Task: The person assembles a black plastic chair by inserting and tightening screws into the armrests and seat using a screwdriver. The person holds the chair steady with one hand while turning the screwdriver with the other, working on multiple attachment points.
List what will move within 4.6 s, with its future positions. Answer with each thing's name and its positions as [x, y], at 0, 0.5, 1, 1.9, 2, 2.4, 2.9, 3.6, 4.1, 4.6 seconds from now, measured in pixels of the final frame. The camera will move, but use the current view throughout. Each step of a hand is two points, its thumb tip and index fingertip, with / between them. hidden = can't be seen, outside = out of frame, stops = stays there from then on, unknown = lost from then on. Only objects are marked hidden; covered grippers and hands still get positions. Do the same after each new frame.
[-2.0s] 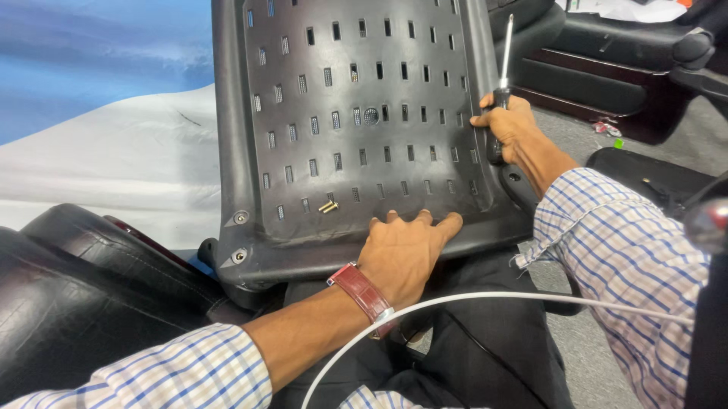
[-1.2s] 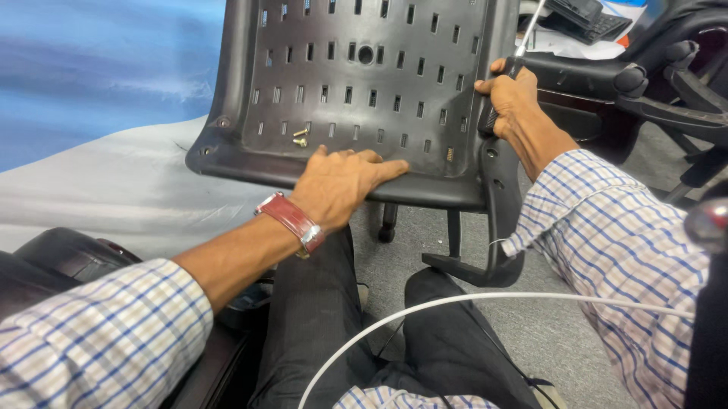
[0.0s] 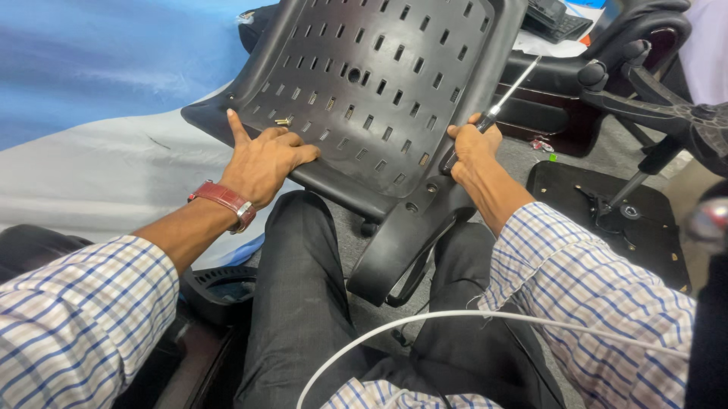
black slotted plastic chair back with armrest: [362, 91] [362, 92] [368, 89] [391, 95] [394, 96] [399, 97] [395, 82] [374, 59] [373, 61] [388, 62]
black-handled screwdriver: [485, 122] [484, 123] [487, 127] [497, 157] [500, 155] [498, 161] [488, 153] [480, 91] [483, 90] [466, 95]
left hand: [287, 157]/[315, 155] [279, 153]/[307, 148] [270, 146]/[295, 143] [273, 136]/[293, 134] [274, 134]/[291, 133] [268, 133]/[294, 126] [266, 95]/[285, 86] [240, 66]/[259, 50] [236, 63]/[257, 45] [258, 82]/[272, 53]
right hand: [453, 132]/[470, 122] [448, 131]/[466, 122] [450, 133]/[470, 126] [460, 158]/[481, 158] [459, 159]/[479, 159] [458, 164]/[478, 166] [449, 149]/[470, 152] [433, 98]/[456, 95] [438, 93]/[462, 89] [429, 107]/[447, 102]

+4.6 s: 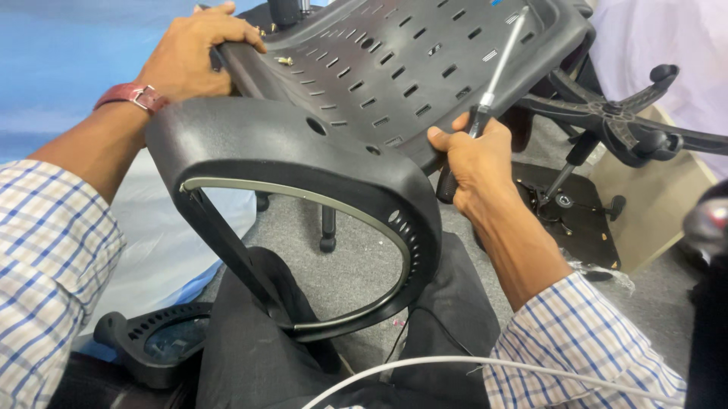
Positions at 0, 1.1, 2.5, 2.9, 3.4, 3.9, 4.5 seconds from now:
black slotted plastic chair back with armrest: [392, 74] [391, 70] [403, 84] [392, 70] [394, 72] [405, 74] [439, 75]
black-handled screwdriver: [479, 119] [461, 79] [346, 26] outside [345, 5] [340, 14] outside
left hand: [234, 80]/[256, 48] [296, 81]/[294, 73] [310, 119]/[340, 120] [331, 103]/[342, 112] [320, 133]/[345, 117] [330, 168]/[360, 114] [386, 112]/[366, 139]
right hand: [435, 129]/[456, 125] [434, 96]/[454, 83] outside outside outside outside outside

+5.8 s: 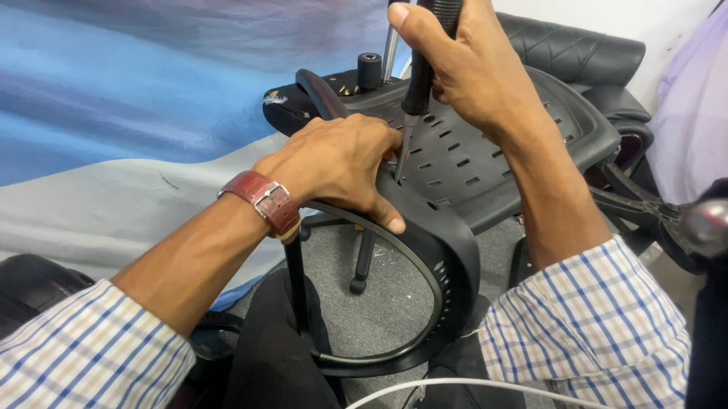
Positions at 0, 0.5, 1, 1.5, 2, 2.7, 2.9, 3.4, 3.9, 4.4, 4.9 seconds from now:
black slotted plastic chair back with armrest: [461, 145] [452, 149] [444, 164] [439, 167] [431, 168] [460, 192] [458, 189] [459, 193] [461, 194] [462, 184] [462, 184]
black-handled screwdriver: [422, 74] [416, 94] [402, 127] [388, 159] [364, 170] [370, 180] [377, 179] [375, 196] [376, 211] [366, 214] [368, 211]
left hand: [389, 236]/[386, 162] [365, 244]/[359, 160] [360, 276]/[356, 196] [353, 290]/[338, 222] [333, 304]/[323, 243] [338, 313]/[339, 254] [342, 312]/[340, 253] [352, 312]/[353, 260] [350, 305]/[356, 265] [364, 262]/[369, 243] [371, 254]/[373, 247]
right hand: [404, 16]/[423, 29] [427, 65]/[425, 61] unknown

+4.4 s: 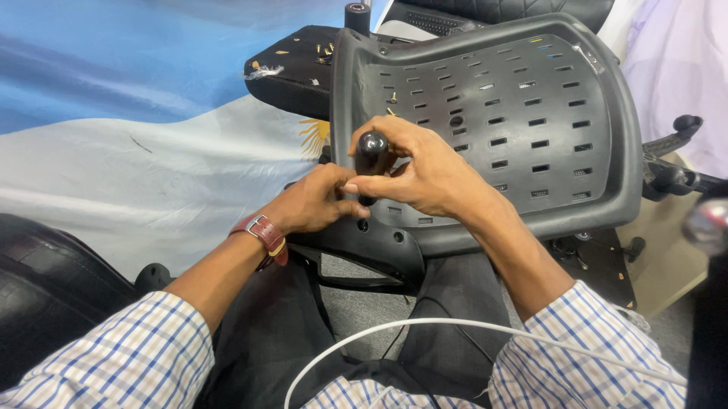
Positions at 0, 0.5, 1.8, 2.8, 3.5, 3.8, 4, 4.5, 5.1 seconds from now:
black-handled screwdriver: [370, 168] [371, 165] [382, 170] [383, 161] [385, 157] [387, 156] [382, 154] [374, 151] [389, 149]
left hand: [366, 217]/[372, 197] [373, 209]/[375, 202] [384, 215]/[384, 201] [386, 209]/[382, 184] [385, 210]/[379, 172] [390, 207]/[391, 177] [396, 210]/[394, 171] [393, 215]/[377, 186] [391, 215]/[391, 183]
right hand: [352, 188]/[358, 152] [348, 188]/[362, 141] [367, 182]/[361, 138] [371, 167]/[367, 124] [369, 166]/[374, 114] [374, 161]/[375, 121] [374, 158]/[374, 113] [368, 153]/[383, 121] [375, 156]/[398, 136]

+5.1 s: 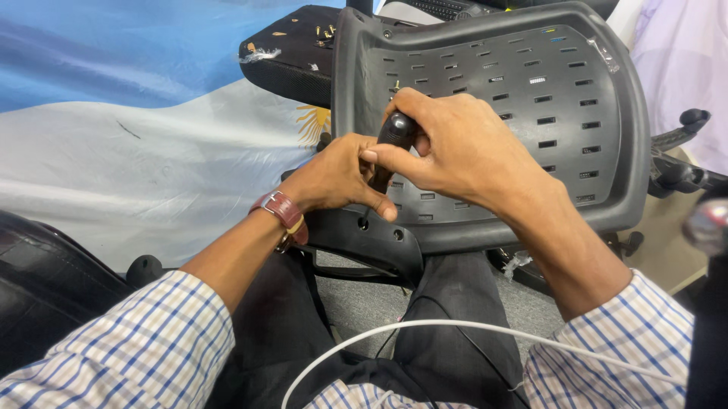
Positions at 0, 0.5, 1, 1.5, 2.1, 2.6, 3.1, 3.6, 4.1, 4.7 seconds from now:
black-handled screwdriver: [390, 150] [392, 156] [394, 157] [388, 155] [391, 156] [387, 150] [388, 148] [373, 149] [379, 153] [384, 161]
left hand: [389, 217]/[390, 185] [380, 220]/[385, 180] [383, 212]/[376, 184] [373, 223]/[372, 203] [384, 206]/[386, 180] [384, 207]/[394, 178] [376, 199]/[391, 171] [376, 203]/[395, 175] [388, 209]/[401, 182] [399, 221]/[390, 182]
right hand: [377, 157]/[400, 137] [385, 159]/[411, 146] [383, 145]/[410, 124] [366, 154]/[398, 122] [381, 157]/[386, 119] [390, 164]/[364, 129] [394, 163]/[359, 106] [378, 159]/[361, 110] [384, 163]/[365, 109] [376, 150]/[389, 124]

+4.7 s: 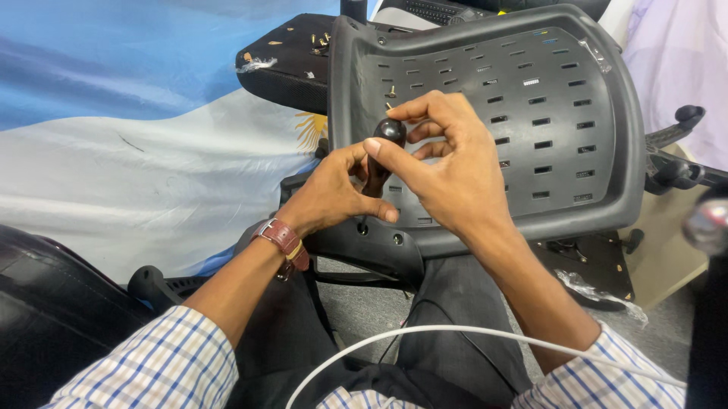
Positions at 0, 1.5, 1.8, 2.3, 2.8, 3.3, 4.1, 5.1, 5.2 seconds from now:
black-handled screwdriver: [383, 155] [394, 158] [395, 164] [405, 169] [408, 165] [398, 164] [396, 152] [401, 155] [404, 154]
left hand: [399, 216]/[390, 175] [378, 220]/[383, 199] [381, 225]/[378, 199] [382, 229]/[372, 208] [387, 227]/[382, 206] [383, 227]/[397, 212] [387, 232]/[372, 205] [390, 228]/[374, 209] [387, 224]/[388, 207]
right hand: [375, 145]/[389, 116] [388, 158]/[427, 91] [379, 164]/[395, 110] [372, 170]/[401, 106] [379, 164]/[404, 109] [380, 173]/[405, 98] [390, 163]/[400, 100] [391, 155]/[413, 100] [402, 155]/[418, 100]

